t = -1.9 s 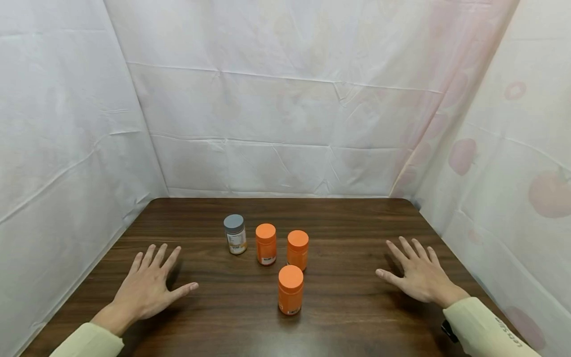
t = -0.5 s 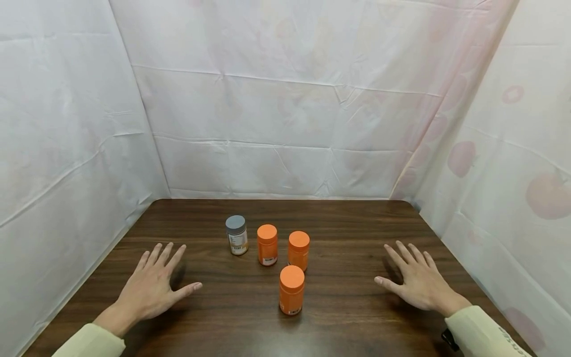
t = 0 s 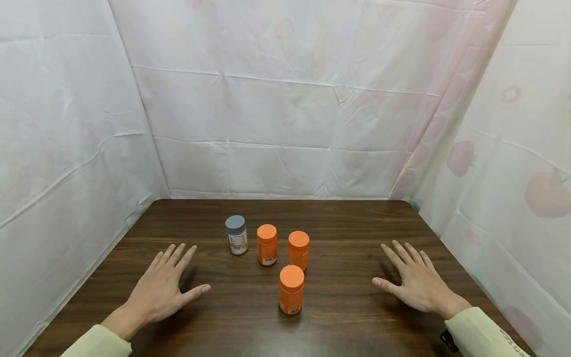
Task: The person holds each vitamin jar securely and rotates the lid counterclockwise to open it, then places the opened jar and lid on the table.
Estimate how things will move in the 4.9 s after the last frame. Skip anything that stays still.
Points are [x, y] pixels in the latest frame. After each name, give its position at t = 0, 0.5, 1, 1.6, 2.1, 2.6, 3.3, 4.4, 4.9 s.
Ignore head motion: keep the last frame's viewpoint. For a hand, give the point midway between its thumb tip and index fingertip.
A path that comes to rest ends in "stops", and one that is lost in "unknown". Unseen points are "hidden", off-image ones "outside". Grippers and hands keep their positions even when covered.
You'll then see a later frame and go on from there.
left hand: [196, 268] [204, 270] [212, 274] [221, 278] [231, 281] [240, 283] [253, 288] [276, 289] [286, 287]
right hand: [380, 263] [378, 265] [375, 269] [371, 272] [368, 276] [364, 279] [359, 284] [352, 286] [349, 286]

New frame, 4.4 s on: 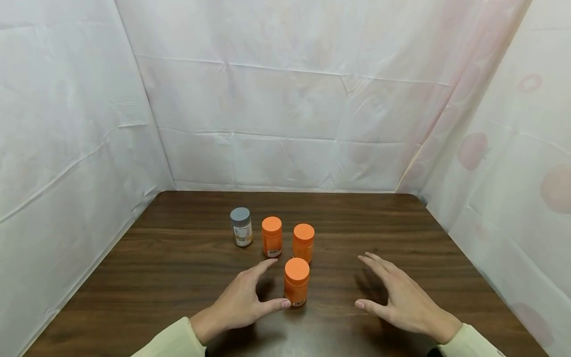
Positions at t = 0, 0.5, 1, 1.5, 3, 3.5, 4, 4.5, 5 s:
orange jar lid: [297, 270] [297, 270] [297, 270] [297, 270] [303, 276] [310, 282] [314, 285] [317, 288] [319, 288]
left hand: [281, 282] [291, 281] [297, 282] [301, 284] [304, 294] [307, 299] [310, 302] [312, 304] [313, 306]
right hand: [358, 281] [355, 281] [353, 281] [350, 282] [342, 285] [339, 287] [334, 292] [328, 292] [324, 292]

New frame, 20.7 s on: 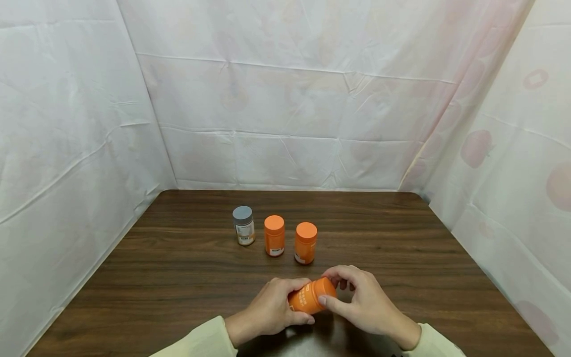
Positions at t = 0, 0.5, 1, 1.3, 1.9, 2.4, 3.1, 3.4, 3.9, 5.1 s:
orange jar lid: [325, 289] [326, 290] [326, 293] [326, 293] [326, 287] [326, 288] [327, 290] [329, 290] [333, 289] [341, 285]
right hand: [320, 292] [318, 294] [322, 297] [322, 297] [320, 289] [321, 294] [320, 295] [322, 295] [326, 295] [336, 291]

